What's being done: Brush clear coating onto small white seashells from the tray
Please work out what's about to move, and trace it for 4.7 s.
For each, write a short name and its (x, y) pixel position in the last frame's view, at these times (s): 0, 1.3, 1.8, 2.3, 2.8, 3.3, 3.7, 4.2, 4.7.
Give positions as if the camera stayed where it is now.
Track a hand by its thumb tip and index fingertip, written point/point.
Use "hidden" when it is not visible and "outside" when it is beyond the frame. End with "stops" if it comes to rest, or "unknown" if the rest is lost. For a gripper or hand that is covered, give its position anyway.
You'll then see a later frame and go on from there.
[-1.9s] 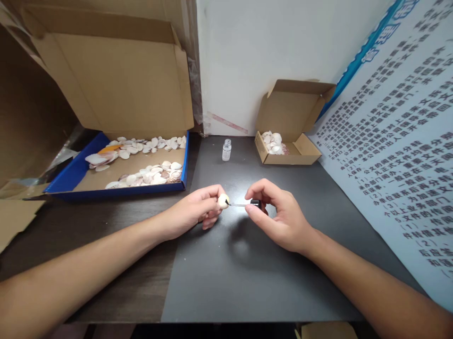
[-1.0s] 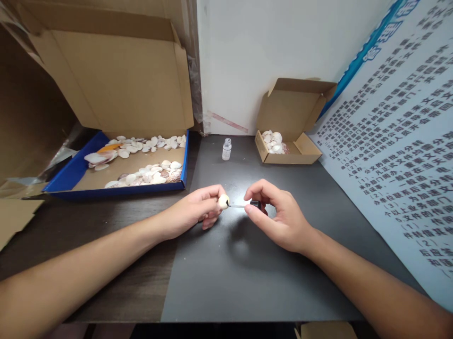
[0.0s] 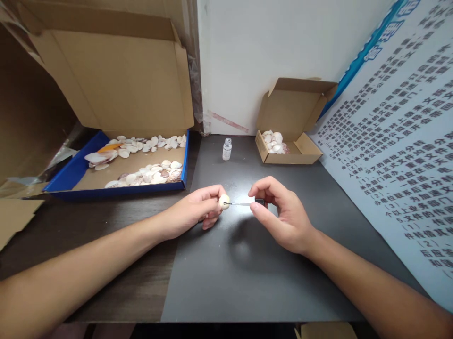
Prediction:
left hand: (225, 209)/(222, 208) (233, 203)/(223, 207) stops

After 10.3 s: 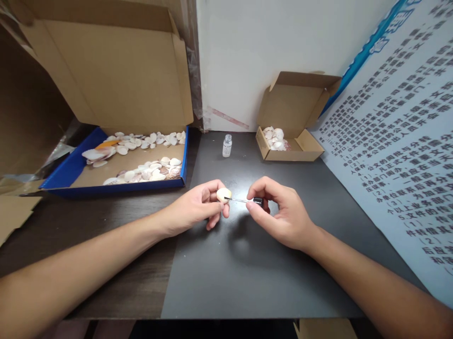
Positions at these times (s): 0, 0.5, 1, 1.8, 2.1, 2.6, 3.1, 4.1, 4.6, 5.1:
black-capped applicator brush: (251, 202) (250, 202) (250, 203) (252, 200) (252, 198) (253, 200) (253, 201) (257, 192) (251, 200) (250, 202)
right hand: (248, 206)/(251, 205) (247, 207)/(250, 208) (247, 207)/(250, 208) (249, 204)/(251, 201) (249, 203)/(250, 200) (248, 202)/(250, 199) (249, 203)/(251, 204) (254, 195)/(259, 190) (247, 204)/(250, 204) (247, 205)/(250, 203)

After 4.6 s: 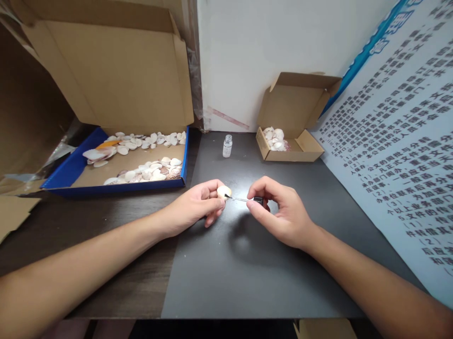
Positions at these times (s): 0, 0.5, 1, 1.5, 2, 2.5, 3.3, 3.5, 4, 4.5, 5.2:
black-capped applicator brush: (251, 201) (250, 203) (251, 202) (251, 203) (252, 191) (252, 193) (250, 194) (252, 194) (252, 199) stops
right hand: (248, 204)/(250, 204) (247, 206)/(250, 203) (248, 205)/(250, 202) (247, 206)/(249, 205) (249, 197)/(254, 193) (248, 200)/(255, 192) (247, 201)/(253, 196) (249, 199)/(253, 194) (249, 202)/(252, 204) (251, 201)/(253, 204) (249, 203)/(253, 198)

